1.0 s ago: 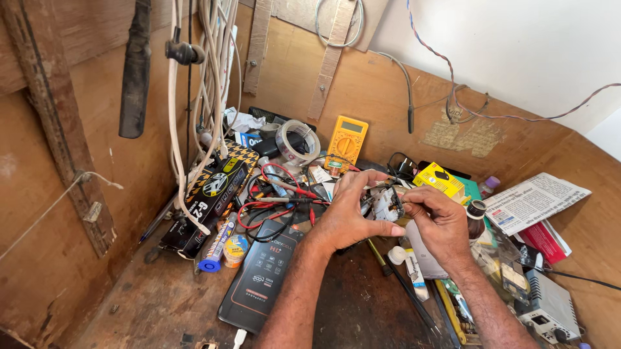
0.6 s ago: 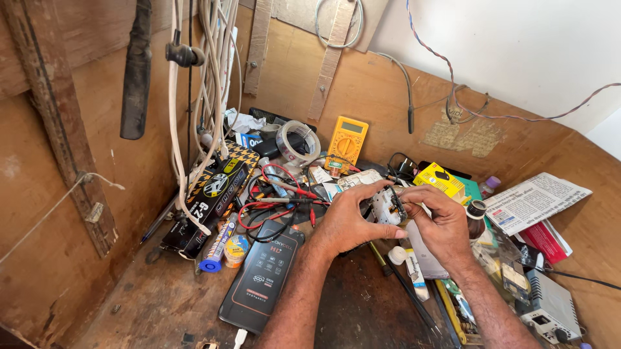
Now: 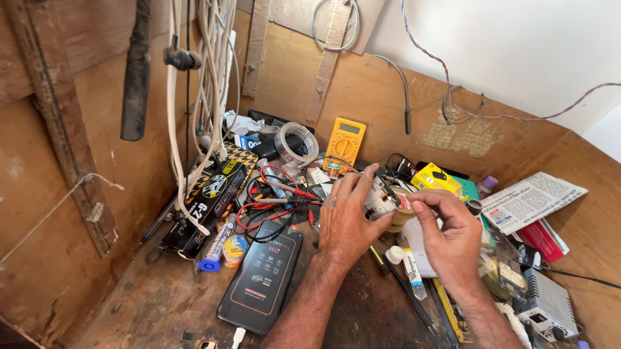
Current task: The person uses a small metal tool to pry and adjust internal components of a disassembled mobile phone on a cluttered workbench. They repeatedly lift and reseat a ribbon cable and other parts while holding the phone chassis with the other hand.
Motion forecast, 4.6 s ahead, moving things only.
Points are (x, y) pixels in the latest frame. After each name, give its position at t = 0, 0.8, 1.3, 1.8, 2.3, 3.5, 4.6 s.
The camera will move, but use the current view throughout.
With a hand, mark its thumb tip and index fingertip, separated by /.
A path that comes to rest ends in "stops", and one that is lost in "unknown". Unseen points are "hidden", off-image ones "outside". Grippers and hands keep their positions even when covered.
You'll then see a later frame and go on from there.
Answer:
disassembled phone chassis: (376, 202) (369, 205) (368, 205) (366, 205) (367, 204) (364, 204) (357, 204)
left hand: (392, 215)/(375, 163) (379, 219)/(364, 168) (377, 220)/(361, 169) (377, 215)/(358, 169) (377, 217)/(358, 170) (379, 214)/(352, 170) (377, 211)/(348, 168)
right hand: (415, 204)/(413, 198) (387, 194)/(387, 190) (384, 194)/(383, 189) (380, 192)/(379, 192) (386, 191)/(389, 191) (401, 207)/(397, 197) (368, 254)/(361, 246)

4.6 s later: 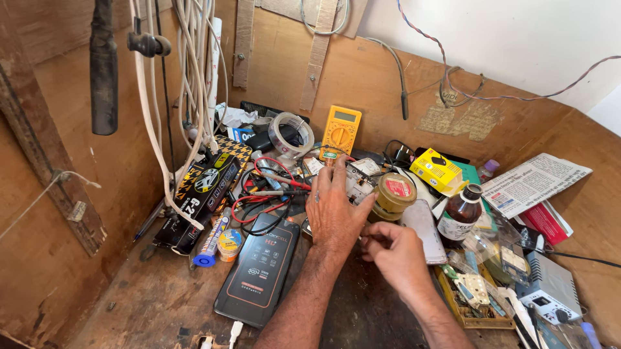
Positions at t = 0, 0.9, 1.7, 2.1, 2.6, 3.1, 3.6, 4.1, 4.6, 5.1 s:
disassembled phone chassis: (353, 192) (352, 188) (346, 208) (336, 203) (338, 187) (341, 187) (338, 190) (347, 207) (349, 211) (349, 220)
left hand: (374, 199)/(342, 155) (376, 191)/(336, 158) (365, 171)/(370, 164) (345, 162)/(353, 164) (326, 157)/(326, 150) (312, 163)/(314, 157) (333, 173)/(320, 154) (336, 184)/(323, 168) (337, 186)/(327, 169) (336, 185)/(328, 173)
right hand: (366, 242)/(359, 235) (370, 227)/(371, 224) (370, 183)/(375, 170) (365, 173)/(368, 167) (359, 190)/(364, 179) (356, 202)/(362, 175) (367, 235)/(364, 231) (364, 248)/(367, 243) (374, 236)/(373, 230) (366, 239)/(366, 234)

